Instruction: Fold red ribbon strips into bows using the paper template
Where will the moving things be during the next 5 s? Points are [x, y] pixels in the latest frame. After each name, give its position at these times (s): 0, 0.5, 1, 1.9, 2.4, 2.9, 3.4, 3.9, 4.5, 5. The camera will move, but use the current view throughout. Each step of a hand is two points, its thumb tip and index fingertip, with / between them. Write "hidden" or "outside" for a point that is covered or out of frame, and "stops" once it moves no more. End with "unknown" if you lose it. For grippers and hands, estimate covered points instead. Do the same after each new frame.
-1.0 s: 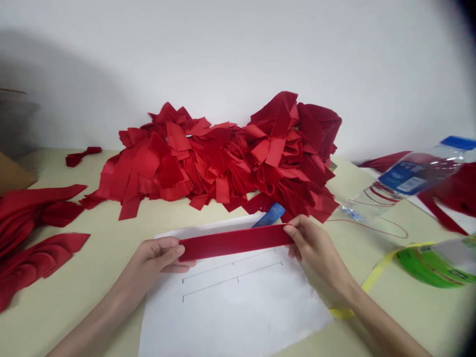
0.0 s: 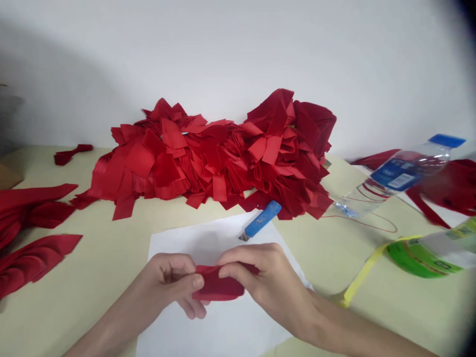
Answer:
red ribbon strip: [220, 284] [223, 296] [237, 302] [228, 310] [227, 306] [230, 306] [235, 299] [235, 296] [231, 302] [227, 305]
left hand: [209, 273]/[199, 296] [140, 260]/[151, 278] [223, 303]/[231, 301] [211, 298]/[224, 305] [209, 297]/[217, 296] [216, 300]/[225, 309] [227, 306]/[233, 310] [225, 303]/[236, 306] [213, 292]/[233, 301] [219, 278]/[226, 293]
right hand: [225, 263]/[217, 275] [311, 237]/[308, 240] [275, 265]/[271, 269] [244, 286]/[238, 292] [237, 285]/[232, 290] [239, 287]/[238, 293] [251, 309]/[251, 315] [254, 313]/[243, 310] [247, 314]/[239, 317] [245, 327]/[240, 324]

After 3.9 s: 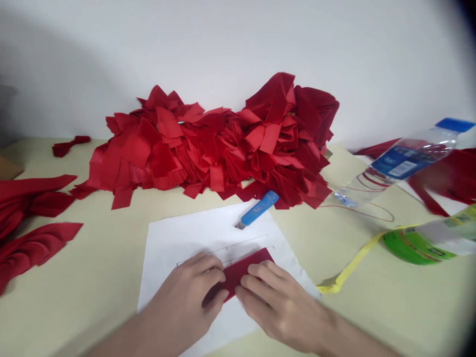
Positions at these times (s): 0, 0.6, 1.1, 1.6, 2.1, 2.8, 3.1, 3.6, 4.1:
red ribbon strip: [230, 280] [226, 285] [222, 287] [225, 289] [226, 286] [224, 288] [218, 272] [220, 264] [216, 264]
left hand: [220, 285]/[231, 288] [209, 275]/[228, 284] [214, 262]/[222, 276] [217, 272]/[220, 276] [217, 277]/[224, 280] [221, 274]/[220, 289] [220, 262]/[220, 259] [219, 253]/[221, 254] [214, 243]/[219, 253]
right hand: [247, 295]/[237, 292] [241, 295]/[233, 298] [239, 307]/[234, 304] [237, 307]/[236, 306] [240, 308]/[237, 307] [239, 310]/[235, 307] [253, 263]/[243, 257] [235, 272]/[234, 275] [226, 271]/[228, 277]

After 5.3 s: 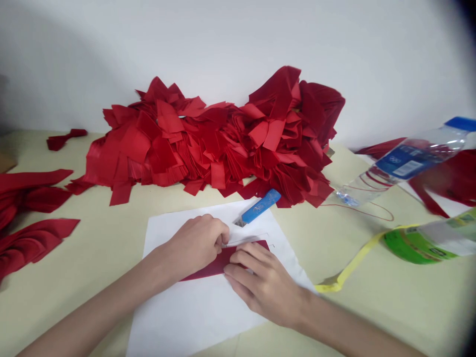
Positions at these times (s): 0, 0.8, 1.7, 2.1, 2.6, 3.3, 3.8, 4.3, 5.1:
red ribbon strip: [219, 262] [222, 262] [226, 263] [222, 257] [223, 257] [228, 250] [228, 261] [222, 267] [227, 261]
left hand: [211, 244]/[221, 251] [211, 247]/[212, 255] [208, 260]/[217, 266] [214, 253]/[219, 256] [215, 251]/[220, 262] [216, 271]/[223, 261] [212, 281]/[220, 289] [198, 292]/[199, 300] [218, 262]/[223, 277]
right hand: [233, 271]/[228, 276] [230, 279]/[226, 275] [227, 257]/[227, 262] [229, 252]/[227, 257] [228, 253]/[227, 258] [247, 264]/[241, 253] [240, 275]/[235, 279] [241, 275]/[234, 279] [234, 260]/[232, 271]

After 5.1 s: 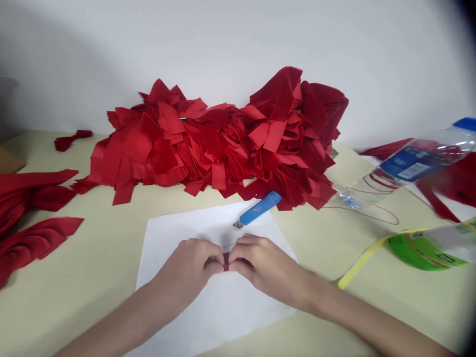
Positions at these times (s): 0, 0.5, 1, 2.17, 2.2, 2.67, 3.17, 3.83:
left hand: [216, 263]/[221, 278] [216, 257]/[217, 264] [213, 253]/[216, 260] [209, 255]/[218, 269] [208, 256]/[218, 270] [207, 271]/[214, 278] [214, 259]/[214, 268] unknown
right hand: [232, 261]/[230, 272] [235, 252]/[237, 264] [236, 250]/[236, 261] [233, 255]/[236, 262] [233, 255]/[236, 263] [236, 264]/[236, 266] [227, 258]/[234, 258] [228, 260]/[236, 264]

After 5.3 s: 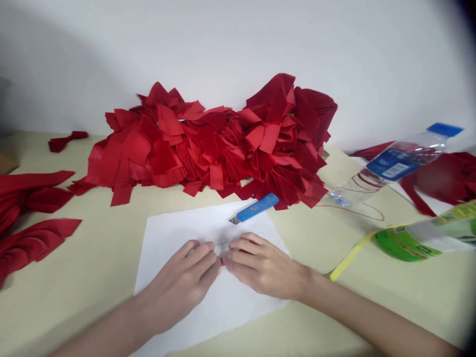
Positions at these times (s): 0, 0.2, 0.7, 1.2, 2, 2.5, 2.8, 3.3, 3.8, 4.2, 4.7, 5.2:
red ribbon strip: [222, 261] [222, 262] [220, 257] [214, 248] [202, 242] [203, 247] [203, 248] [206, 255] [208, 251] [210, 254] stops
thin red thread: [349, 210] [349, 210] [349, 210] [349, 210] [348, 210] [348, 211] [305, 211] [287, 233] [283, 229] [283, 229] [281, 232] [281, 233]
left hand: [209, 270]/[216, 272] [209, 267]/[212, 275] [212, 256]/[216, 268] [208, 250]/[209, 261] [204, 238]/[205, 244] [204, 241]/[211, 248] [200, 242]/[212, 243] [208, 249]/[220, 250] [210, 244]/[221, 244] [213, 248]/[223, 246] [214, 248]/[215, 256] [214, 255]/[207, 260]
right hand: [231, 267]/[230, 265] [225, 270]/[229, 265] [222, 254]/[228, 254] [277, 218]/[268, 206] [306, 199]/[306, 201] [301, 197]/[302, 201] [271, 214]/[271, 222] [230, 256]/[229, 271] [233, 245]/[232, 257] [216, 256]/[213, 267] [213, 251]/[221, 261] [217, 251]/[222, 263]

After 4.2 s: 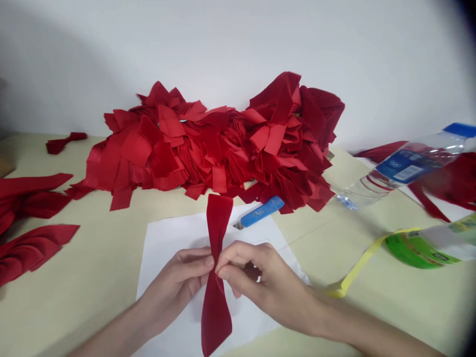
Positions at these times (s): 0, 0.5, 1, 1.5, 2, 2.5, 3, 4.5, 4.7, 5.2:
red ribbon strip: [216, 265] [216, 265] [218, 268] [222, 267] [219, 267] [216, 267] [215, 276] [220, 276] [219, 275] [217, 280]
thin red thread: [295, 240] [293, 243] [293, 244] [294, 241] [295, 238] [299, 240] [299, 241] [309, 251] [309, 245] [305, 246]
left hand: [218, 257]/[229, 255] [220, 258]/[221, 268] [220, 266]/[212, 272] [219, 270]/[219, 266] [220, 261]/[226, 268] [218, 260]/[224, 272] [217, 270]/[218, 283] [221, 271]/[219, 277] [220, 270]/[216, 278] [218, 278]/[215, 282]
right hand: [223, 268]/[219, 281] [219, 262]/[227, 272] [223, 262]/[228, 274] [226, 261]/[231, 272] [224, 260]/[229, 273] [231, 266]/[234, 279] [231, 275]/[235, 283] [243, 283]/[236, 290] [241, 276]/[233, 288] [231, 280]/[226, 294]

